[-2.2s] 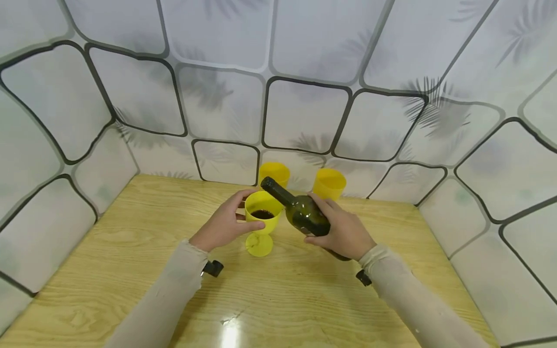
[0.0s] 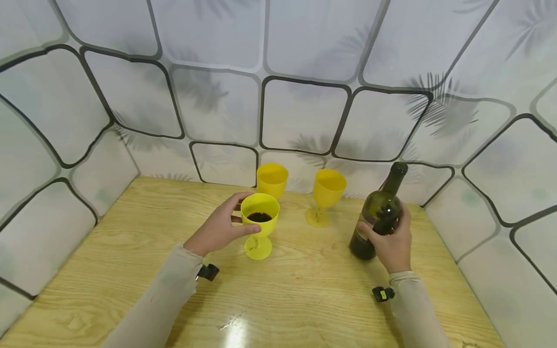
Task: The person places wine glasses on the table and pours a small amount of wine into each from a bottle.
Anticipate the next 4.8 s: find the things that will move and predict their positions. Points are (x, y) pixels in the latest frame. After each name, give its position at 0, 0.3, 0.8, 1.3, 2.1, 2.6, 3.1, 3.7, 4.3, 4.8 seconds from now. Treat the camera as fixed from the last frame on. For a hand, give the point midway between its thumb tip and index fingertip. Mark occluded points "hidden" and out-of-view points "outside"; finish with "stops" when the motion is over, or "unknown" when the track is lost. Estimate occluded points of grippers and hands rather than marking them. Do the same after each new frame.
lemon-yellow plastic wine glass: (259, 225) (259, 225) (259, 225) (260, 225) (260, 226) (260, 225) (257, 224) (240, 211) (228, 196) (225, 186)
left hand: (259, 209) (259, 209) (259, 209) (260, 210) (263, 212) (262, 213) (260, 211) (242, 198) (227, 183) (221, 173)

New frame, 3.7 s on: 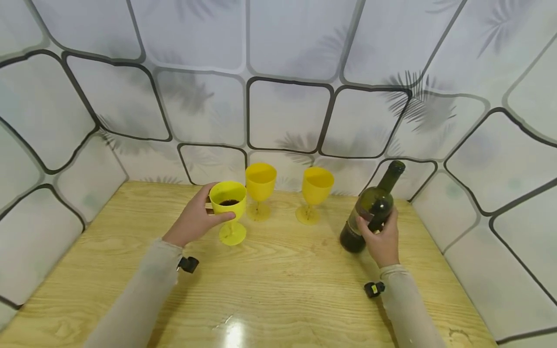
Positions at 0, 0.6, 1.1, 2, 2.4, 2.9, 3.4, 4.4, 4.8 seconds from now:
lemon-yellow plastic wine glass: (229, 211) (217, 196) (214, 187) stops
golden-yellow plastic wine glass: (260, 189) (260, 189) (260, 189) (260, 189) (260, 189) (260, 189) (260, 189) (266, 192) (276, 204)
left hand: (231, 198) (216, 183) (210, 174) (205, 178) (222, 191) (253, 199) (256, 191) (267, 192) (278, 203)

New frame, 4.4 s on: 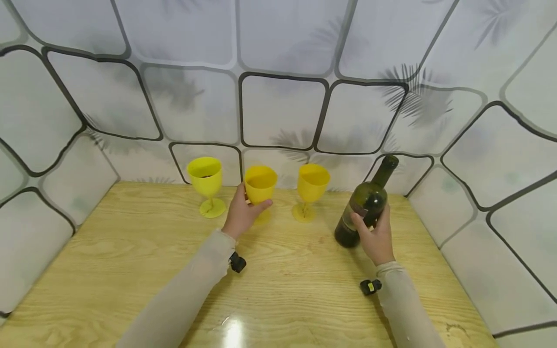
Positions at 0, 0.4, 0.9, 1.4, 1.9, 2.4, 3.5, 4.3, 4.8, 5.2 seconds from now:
dark green wine bottle: (366, 203) (366, 203) (356, 205) (336, 212) (332, 217) (333, 218) (345, 212) (359, 207) (360, 205) (355, 206)
golden-yellow plastic wine glass: (260, 192) (271, 205) (273, 208) (263, 215) (257, 219) (256, 221) (259, 224) stops
left hand: (262, 190) (273, 202) (272, 200) (263, 205) (258, 210) stops
right hand: (364, 203) (364, 203) (355, 204) (335, 214) (331, 218) (332, 220) (340, 217) (352, 208) (356, 204) (351, 205)

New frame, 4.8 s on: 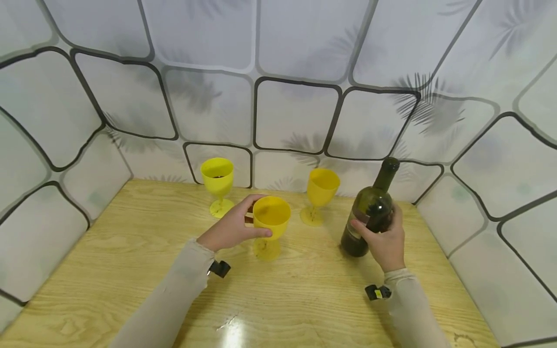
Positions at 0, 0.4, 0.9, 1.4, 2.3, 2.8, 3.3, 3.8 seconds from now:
dark green wine bottle: (370, 210) (364, 210) (362, 210) (358, 211) (354, 213) (346, 217) (341, 218) (339, 219)
right hand: (366, 209) (360, 209) (362, 212) (356, 210) (350, 213) (346, 217) (341, 220) (339, 222)

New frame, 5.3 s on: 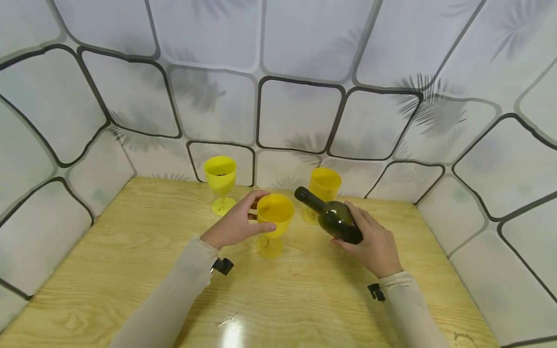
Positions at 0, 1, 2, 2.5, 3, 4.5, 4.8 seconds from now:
dark green wine bottle: (337, 219) (337, 225) (345, 220) (345, 216) (346, 213) stops
right hand: (336, 223) (335, 227) (340, 223) (339, 218) (339, 215) (339, 210) (337, 210)

